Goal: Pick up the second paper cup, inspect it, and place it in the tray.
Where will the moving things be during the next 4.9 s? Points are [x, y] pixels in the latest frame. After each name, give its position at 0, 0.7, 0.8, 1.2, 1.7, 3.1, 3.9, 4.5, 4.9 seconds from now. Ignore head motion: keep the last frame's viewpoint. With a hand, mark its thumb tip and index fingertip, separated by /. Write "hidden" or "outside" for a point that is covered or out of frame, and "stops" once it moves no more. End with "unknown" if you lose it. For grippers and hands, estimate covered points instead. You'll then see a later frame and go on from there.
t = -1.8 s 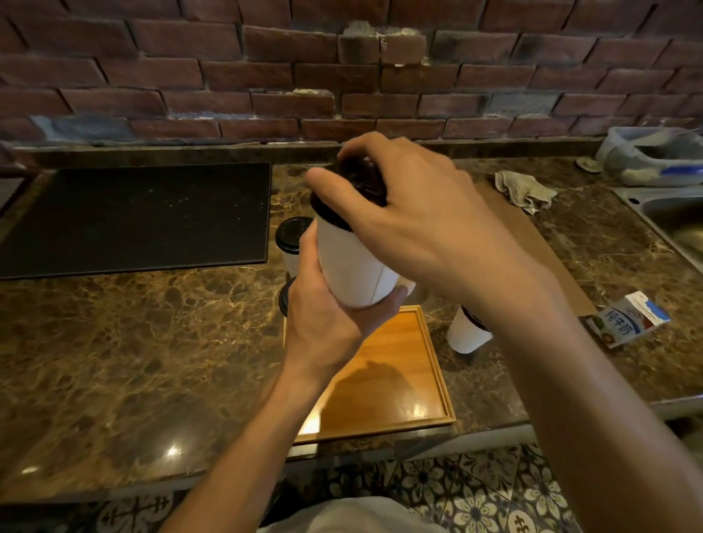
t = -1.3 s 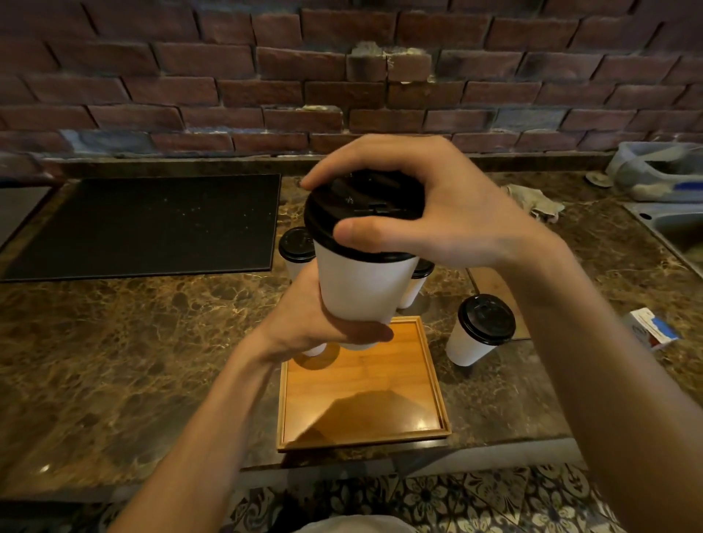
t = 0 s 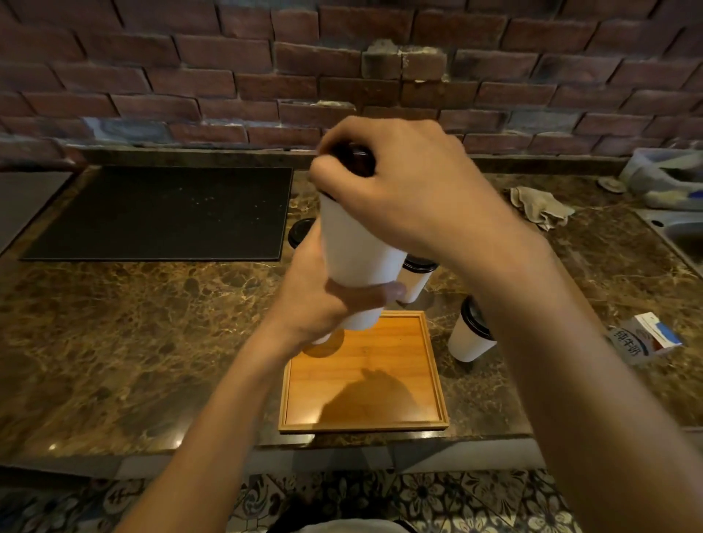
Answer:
white paper cup with black lid: [360, 242] [354, 208] [355, 212] [350, 214] [351, 215] [355, 215] [364, 218] [366, 183] [377, 199]
left hand: [407, 296]/[372, 218] [394, 272]/[362, 186] [385, 284]/[372, 205] [389, 272]/[359, 202] [395, 277]/[354, 187] [404, 269]/[357, 185] [396, 300]/[385, 227] [390, 242]/[360, 164] [397, 258]/[365, 190]
right hand: [309, 151]/[315, 156] [296, 96]/[289, 99] [305, 117]/[284, 107] [295, 120]/[288, 119] [298, 112]/[288, 112] [297, 107]/[305, 121] [330, 142]/[302, 96] [353, 187]/[391, 129] [332, 199]/[397, 151]

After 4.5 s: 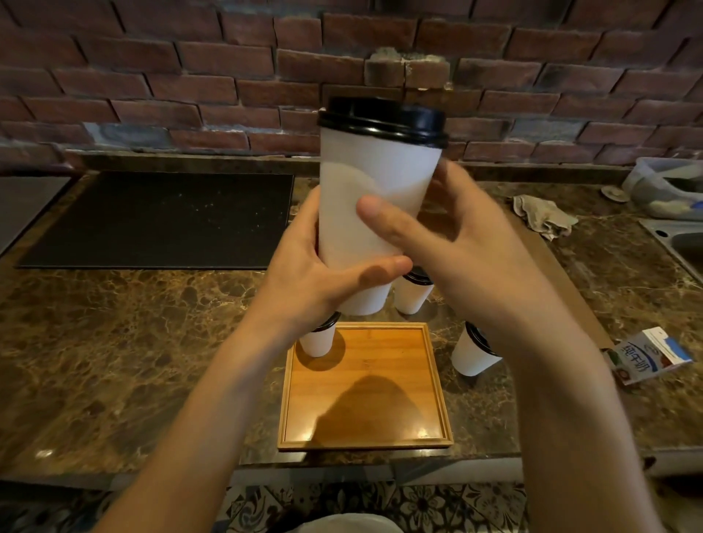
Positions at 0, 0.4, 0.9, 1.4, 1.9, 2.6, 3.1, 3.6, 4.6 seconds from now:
white paper cup with black lid: [373, 203] [384, 217] [384, 227] [382, 229] [381, 240] [380, 211] [382, 213] [385, 240] [376, 226]
left hand: [398, 265]/[367, 182] [404, 278]/[371, 207] [410, 292]/[370, 214] [412, 301]/[376, 215] [393, 303]/[381, 222] [413, 271]/[342, 175] [411, 280]/[356, 175] [402, 310]/[383, 212] [391, 295]/[372, 208]
right hand: [361, 212]/[399, 146] [338, 219]/[404, 167] [343, 237]/[396, 169] [347, 240]/[388, 169] [371, 263]/[366, 203] [341, 233]/[386, 174] [348, 233]/[387, 169] [379, 269]/[370, 203] [373, 243]/[384, 175]

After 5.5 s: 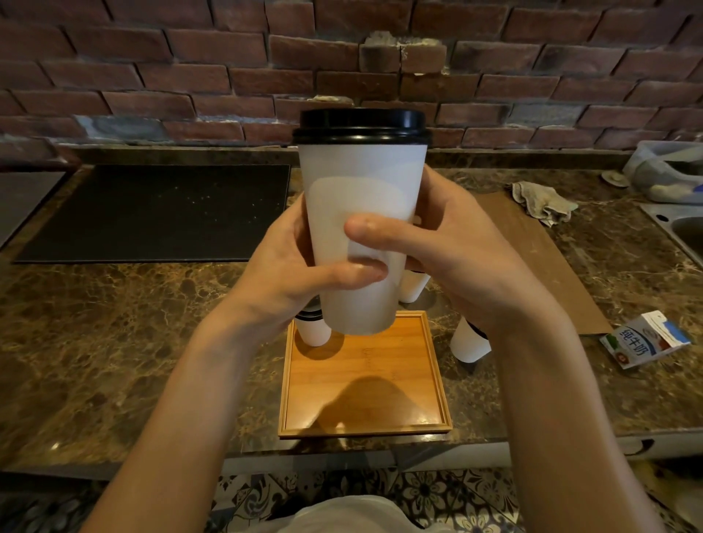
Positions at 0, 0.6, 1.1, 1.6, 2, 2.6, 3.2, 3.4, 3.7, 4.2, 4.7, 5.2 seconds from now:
white paper cup with black lid: [360, 214] [361, 211] [356, 221] [350, 234] [347, 217] [353, 208] [352, 229] [349, 224] [355, 205] [359, 204] [357, 213] [350, 221]
left hand: [377, 275]/[359, 193] [383, 274]/[351, 174] [375, 281]/[365, 187] [369, 294]/[360, 200] [365, 287]/[344, 181] [368, 274]/[346, 164] [372, 289]/[360, 193] [362, 275]/[355, 185] [375, 264]/[349, 164] [397, 271]/[345, 153] [384, 285]/[361, 175] [378, 274]/[358, 180]
right hand: [354, 229]/[360, 166] [331, 227]/[373, 158] [347, 251]/[358, 165] [341, 269]/[345, 182] [325, 252]/[351, 165] [323, 230]/[369, 153] [345, 251]/[350, 180] [340, 245]/[348, 173] [332, 228]/[359, 155] [319, 221]/[375, 149] [335, 240]/[362, 152] [339, 247]/[344, 166]

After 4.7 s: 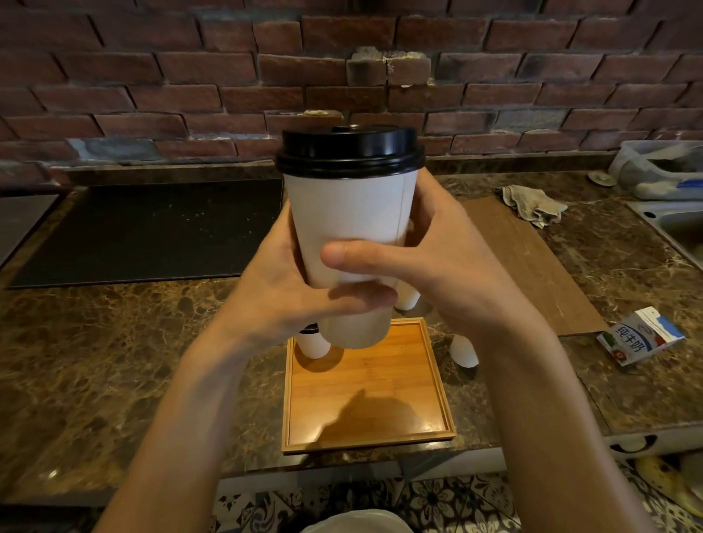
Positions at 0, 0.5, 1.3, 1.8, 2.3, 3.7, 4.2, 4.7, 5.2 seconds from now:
white paper cup with black lid: [351, 229] [345, 237] [345, 223] [357, 212] [355, 221] [347, 206] [342, 225] [342, 216] [342, 210]
left hand: [380, 299]/[353, 192] [375, 288]/[350, 197] [375, 284]/[331, 172] [367, 290]/[359, 206] [369, 308]/[377, 230] [380, 288]/[345, 207] [366, 311]/[366, 226] [367, 295]/[354, 213] [377, 285]/[337, 198]
right hand: [331, 257]/[353, 170] [335, 264]/[336, 184] [308, 245]/[358, 173] [335, 233]/[359, 164] [348, 254]/[349, 179] [319, 232]/[363, 162] [337, 262]/[341, 184] [325, 251]/[338, 177] [304, 234]/[354, 161]

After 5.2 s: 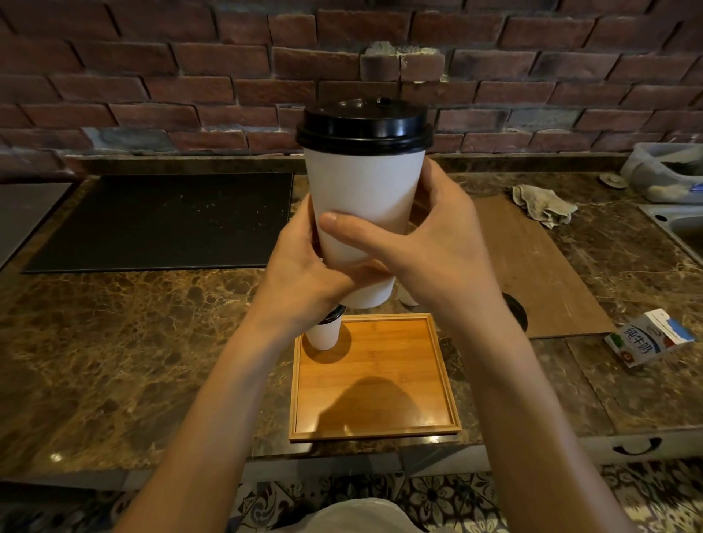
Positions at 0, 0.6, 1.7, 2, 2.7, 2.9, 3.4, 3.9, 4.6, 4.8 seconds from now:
white paper cup with black lid: [364, 198] [371, 198] [352, 197] [348, 198] [359, 218] [355, 214] [349, 208] [349, 208] [350, 217] [346, 213]
left hand: [395, 272]/[358, 187] [389, 276]/[371, 188] [385, 275]/[354, 189] [381, 267]/[355, 184] [378, 291]/[378, 214] [377, 289]/[372, 210] [383, 271]/[350, 185] [379, 280]/[353, 191] [377, 285]/[356, 201] [382, 276]/[345, 188]
right hand: [327, 219]/[376, 150] [350, 224]/[375, 152] [323, 222]/[365, 151] [314, 215]/[367, 149] [347, 245]/[366, 164] [342, 242]/[358, 164] [315, 229]/[357, 155] [317, 236]/[355, 151] [329, 244]/[347, 174] [318, 234]/[348, 167]

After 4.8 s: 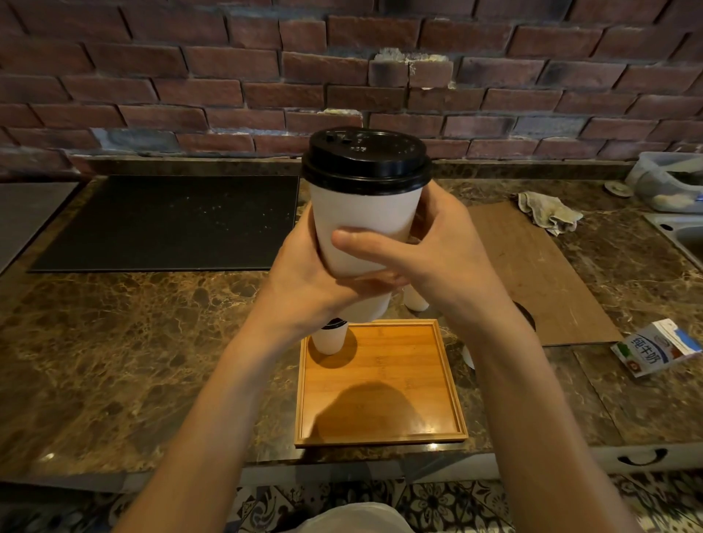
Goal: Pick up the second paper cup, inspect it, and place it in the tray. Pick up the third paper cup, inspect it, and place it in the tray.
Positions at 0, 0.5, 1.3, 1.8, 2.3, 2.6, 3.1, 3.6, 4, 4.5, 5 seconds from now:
white paper cup with black lid: [364, 220] [362, 215] [398, 259] [384, 347] [377, 374] [370, 374] [322, 382] stops
left hand: [400, 284]/[362, 195] [396, 272]/[349, 190] [273, 315]/[246, 275] [271, 387]/[254, 361] [270, 389]/[253, 366] stops
right hand: [338, 242]/[367, 175] [329, 228]/[376, 163] [371, 295]/[418, 223] [361, 370]/[403, 316] [351, 404]/[392, 350] [346, 408]/[374, 356] [300, 415]/[331, 357] [330, 409]/[347, 347] [317, 261]/[337, 208] [307, 277]/[312, 223] [308, 271]/[309, 226]

